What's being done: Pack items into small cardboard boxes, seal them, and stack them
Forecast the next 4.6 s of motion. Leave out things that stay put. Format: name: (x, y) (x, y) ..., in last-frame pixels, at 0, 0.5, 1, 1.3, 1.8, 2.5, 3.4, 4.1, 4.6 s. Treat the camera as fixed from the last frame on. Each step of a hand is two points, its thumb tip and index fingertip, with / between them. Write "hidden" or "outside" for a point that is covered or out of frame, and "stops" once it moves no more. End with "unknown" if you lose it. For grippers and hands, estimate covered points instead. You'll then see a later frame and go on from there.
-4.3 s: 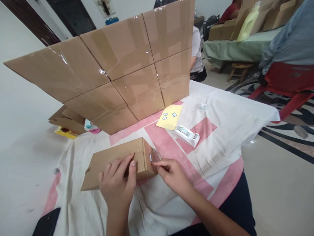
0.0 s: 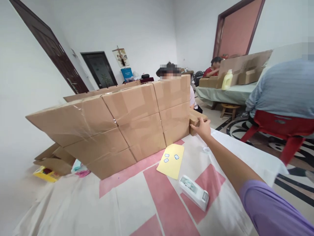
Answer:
small cardboard box with tabbed flaps: (55, 161) (55, 161) (55, 161) (55, 161) (35, 155) outside hidden hidden hidden
yellow snack box: (46, 175) (46, 175) (46, 175) (44, 171) (25, 164) (51, 233) hidden outside outside
right hand: (191, 125)/(198, 119) (185, 130)/(188, 120) (75, 197)/(68, 190) (51, 177)/(58, 163) (43, 167)/(50, 157) outside unknown

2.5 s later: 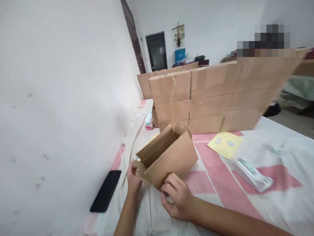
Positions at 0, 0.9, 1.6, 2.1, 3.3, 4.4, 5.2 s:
small cardboard box with tabbed flaps: (166, 157) (214, 235) (191, 208) (191, 200) (202, 188) (201, 188) (193, 188)
yellow snack box: (146, 147) (168, 171) (192, 164) (189, 177) (190, 167) hidden hidden
left hand: (141, 160)/(140, 158) (147, 191)/(134, 167) (163, 211)/(167, 208) (172, 227)/(177, 227) (170, 177)/(162, 157) (206, 184)/(191, 168) (205, 185)/(190, 168)
right hand: (164, 193)/(163, 195) (199, 187)/(207, 138) (224, 168)/(208, 156) (211, 175)/(199, 170) (214, 171)/(211, 147) (221, 170)/(209, 162) (257, 178)/(267, 177)

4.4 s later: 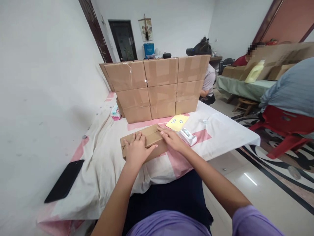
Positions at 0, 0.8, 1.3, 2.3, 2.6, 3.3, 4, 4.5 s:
right hand: (162, 133)/(158, 131) (189, 137)/(193, 135) (191, 136)/(194, 136) (194, 141)/(194, 138) (194, 141)/(194, 139) (192, 140)/(194, 140) (192, 140)/(193, 139) (194, 139)/(195, 137)

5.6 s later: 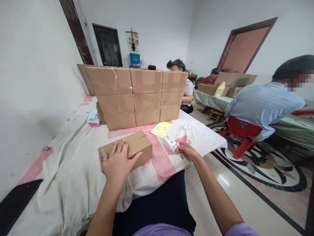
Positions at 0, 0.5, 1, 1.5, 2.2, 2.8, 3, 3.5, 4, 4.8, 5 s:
small cardboard box with tabbed flaps: (126, 151) (128, 151) (130, 158) (132, 154) (131, 154) (134, 154) (133, 154) (114, 144) (108, 145) stops
strip of clear tape: hidden (171, 151) (144, 138) (142, 137) (142, 139) (126, 131) stops
left hand: (138, 152)/(128, 144) (139, 152)/(129, 144) (142, 158)/(133, 148) (143, 158)/(134, 145) (143, 158)/(134, 146) (143, 159)/(136, 146) (142, 158)/(135, 144) (115, 143)/(118, 135) (163, 131)/(166, 129) (162, 129)/(161, 126) (162, 129)/(161, 127)
right hand: (176, 148)/(176, 145) (171, 147)/(172, 144) (143, 137)/(146, 135) (139, 138)/(141, 136) (142, 143)/(138, 134) (151, 144)/(157, 139) (157, 151)/(152, 138) (168, 127)/(167, 126) (165, 128)/(165, 128) stops

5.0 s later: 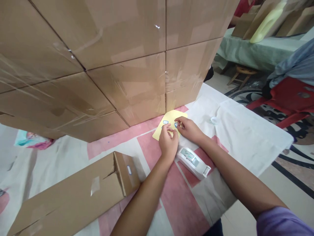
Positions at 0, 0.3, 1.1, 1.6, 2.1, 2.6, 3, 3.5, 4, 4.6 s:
small cardboard box with tabbed flaps: (76, 200) (76, 200) (76, 200) (76, 200) (76, 200) (76, 200) (89, 192) (96, 190) (94, 191) (92, 191)
small blue-edged label: (176, 125) (177, 124) (176, 125) (178, 127) (177, 127) (178, 126) (173, 125) (178, 123) (157, 132) (130, 171)
left hand: (174, 131)/(171, 125) (174, 131)/(172, 126) (174, 132)/(172, 126) (176, 130)/(174, 125) (174, 132)/(174, 129) (94, 208)/(90, 205) (64, 198)/(63, 181) (73, 203)/(77, 180) (71, 203)/(78, 181) (76, 201)/(80, 185)
right hand: (178, 126)/(175, 123) (178, 125)/(175, 124) (180, 128)/(179, 128) (181, 129)/(180, 128) (178, 129)/(179, 130) (176, 128)/(179, 128) (171, 127)/(175, 128) (176, 123)/(181, 125) (156, 137)/(155, 133) (131, 178)/(129, 169)

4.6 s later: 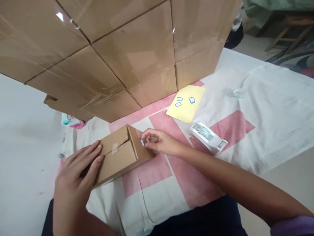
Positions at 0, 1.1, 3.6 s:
small cardboard box with tabbed flaps: (115, 156) (115, 155) (110, 160)
left hand: (102, 157)/(104, 147) (102, 157)/(104, 146) (102, 166)/(102, 149)
right hand: (144, 147)/(142, 140) (146, 146)/(146, 140) (198, 91)/(200, 88)

